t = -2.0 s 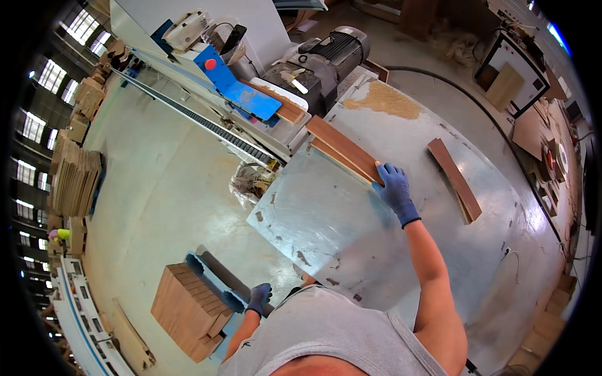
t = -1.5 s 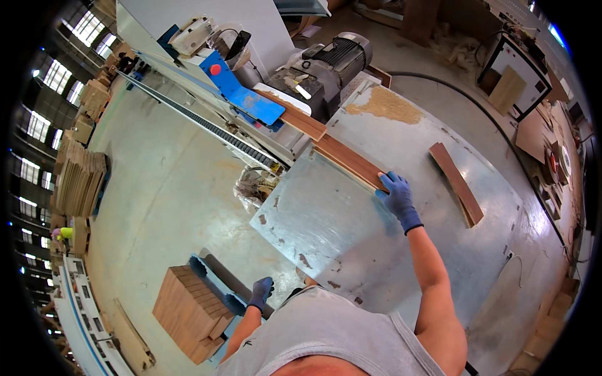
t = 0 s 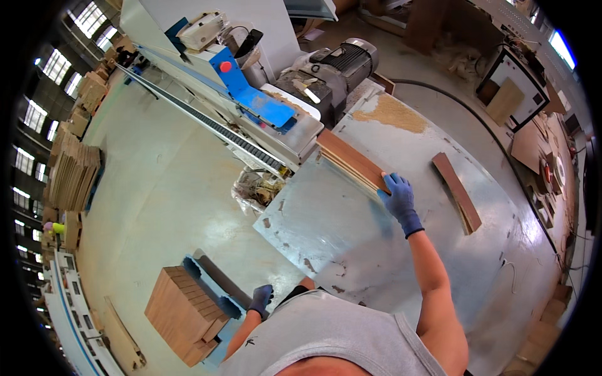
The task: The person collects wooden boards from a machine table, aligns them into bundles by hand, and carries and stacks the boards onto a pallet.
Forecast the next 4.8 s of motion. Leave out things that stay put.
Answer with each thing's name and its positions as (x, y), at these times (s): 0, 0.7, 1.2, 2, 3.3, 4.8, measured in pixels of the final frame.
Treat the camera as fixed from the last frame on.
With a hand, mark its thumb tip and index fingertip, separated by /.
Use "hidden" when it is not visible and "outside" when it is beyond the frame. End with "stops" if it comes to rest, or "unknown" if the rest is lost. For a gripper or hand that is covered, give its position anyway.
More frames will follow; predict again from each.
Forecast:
bundle of wooden boards: (354, 165) (356, 168) (374, 179) (355, 173) (363, 171) (356, 179)
wooden board: hidden (289, 102) (289, 102) (345, 151) (363, 162) hidden
left hand: (270, 285)/(272, 286) (275, 277)/(276, 278) (274, 276)/(276, 277) (278, 277)/(280, 279) (265, 247)/(270, 249) (265, 224)/(263, 231)
right hand: (381, 191)/(384, 174) (382, 194)/(386, 175) (330, 158)/(338, 139) (385, 190)/(389, 173) (365, 175)/(371, 160) (367, 171)/(371, 150)

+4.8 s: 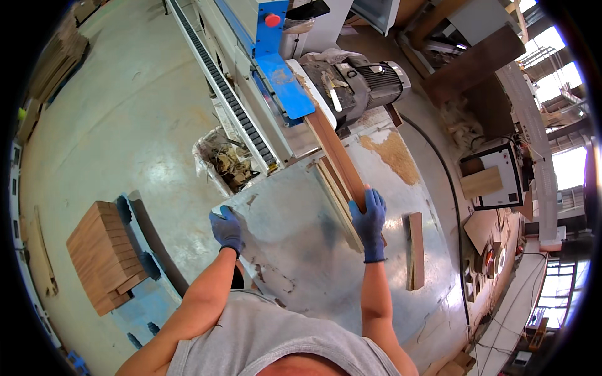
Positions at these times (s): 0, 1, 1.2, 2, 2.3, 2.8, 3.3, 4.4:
wooden board: (336, 155) (355, 198) (354, 198) (359, 204) (359, 204) (359, 204) (359, 204) hidden
wooden board: hidden hidden hidden hidden hidden hidden (309, 92) (324, 124)
right hand: (353, 203)/(367, 186) (370, 244)/(382, 228) (368, 245)/(381, 227) (337, 166)/(348, 149) (328, 157)/(342, 137) (328, 159)/(343, 138) (328, 163)/(344, 140) (338, 167)/(355, 151)

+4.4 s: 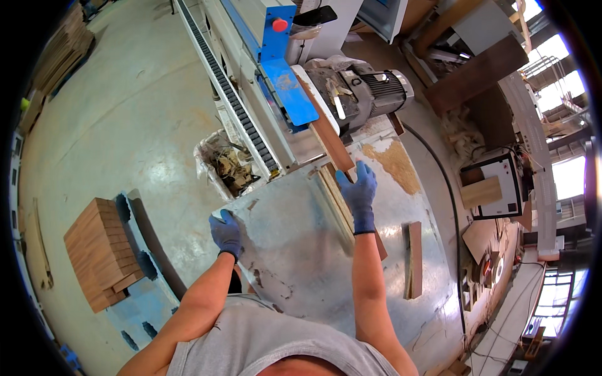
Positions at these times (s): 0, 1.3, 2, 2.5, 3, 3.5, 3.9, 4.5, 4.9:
bundle of wooden boards: (344, 211) (344, 211) (348, 213) (328, 221) (323, 220) (307, 260) (301, 286) (313, 296) (314, 297)
wooden board: (326, 132) (357, 203) (353, 211) hidden hidden hidden hidden hidden hidden
left hand: (224, 210)/(217, 213) (222, 209)/(217, 213) (222, 209)/(216, 213) (228, 205)/(222, 207) (227, 205)/(222, 208) (222, 219)/(213, 212) (265, 245)/(273, 230) (278, 261)/(288, 245) (275, 259)/(286, 244)
right hand: (339, 174)/(356, 159) (377, 254)/(389, 235) (348, 219)/(345, 207) (315, 240)/(335, 218) (315, 240)/(337, 213) (303, 278)/(320, 253) (299, 306)/(313, 281) (301, 312)/(318, 285) (302, 309)/(316, 287)

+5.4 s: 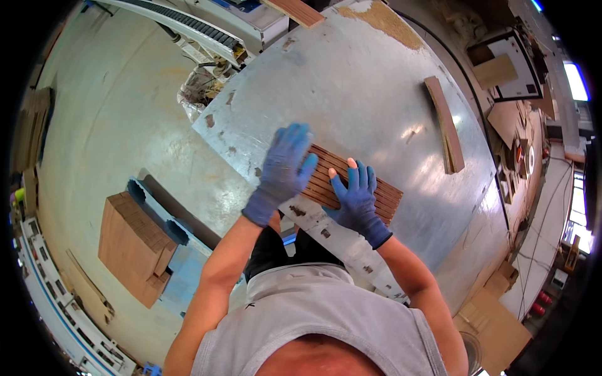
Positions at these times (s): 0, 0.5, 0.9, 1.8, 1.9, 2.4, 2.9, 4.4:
bundle of wooden boards: (337, 182) (332, 176) (324, 179) (170, 279) (167, 279) (169, 267) (168, 260) (162, 263)
left hand: (313, 155)/(309, 133) (328, 161)/(324, 145) (300, 154)/(286, 138) (166, 289)/(168, 276) (163, 287)/(164, 276) (168, 271)/(171, 265) (166, 265)/(169, 262) (172, 271)/(176, 265)
right hand: (328, 205)/(333, 171) (340, 209)/(347, 170) (344, 196)/(346, 161) (173, 281)/(166, 266) (171, 281)/(167, 268) (166, 268)/(167, 260) (172, 257)/(170, 249) (219, 230)/(222, 226)

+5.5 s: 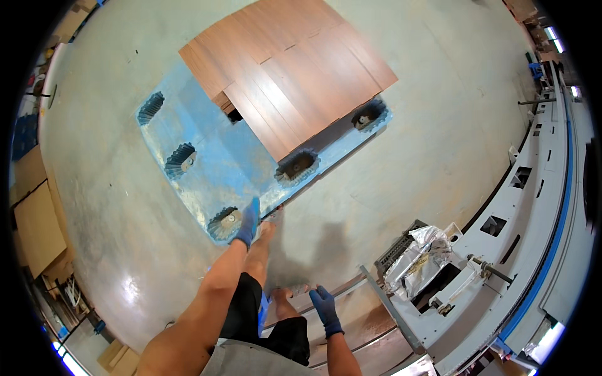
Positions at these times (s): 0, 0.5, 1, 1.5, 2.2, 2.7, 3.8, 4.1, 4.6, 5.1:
wooden board: hidden hidden hidden hidden hidden hidden (440, 372) (440, 372) outside outside
left hand: (255, 197)/(260, 205) (283, 262)/(284, 271) (352, 308)/(343, 293) (422, 334)/(432, 322) (419, 344)/(425, 337) (420, 343)/(425, 336) (419, 347)/(425, 340) stops
right hand: (313, 290)/(311, 290) (348, 353)/(352, 351) outside outside outside outside outside outside outside outside

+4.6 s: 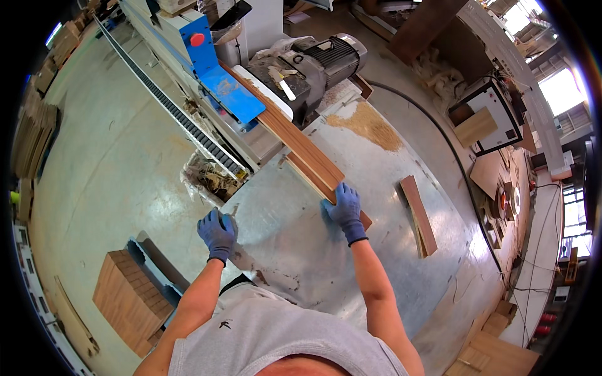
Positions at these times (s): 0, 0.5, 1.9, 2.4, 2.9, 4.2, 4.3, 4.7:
wooden board: (303, 149) (338, 184) (339, 168) (331, 187) hidden hidden hidden hidden
wooden board: hidden hidden hidden hidden hidden (275, 122) (280, 130) (286, 134)
right hand: (325, 201)/(337, 179) (365, 228)/(381, 207) (354, 199)/(361, 184) (337, 210)/(348, 194) (331, 202)/(343, 183) (316, 177)/(326, 156) (300, 162)/(310, 139) (304, 171)/(314, 146)

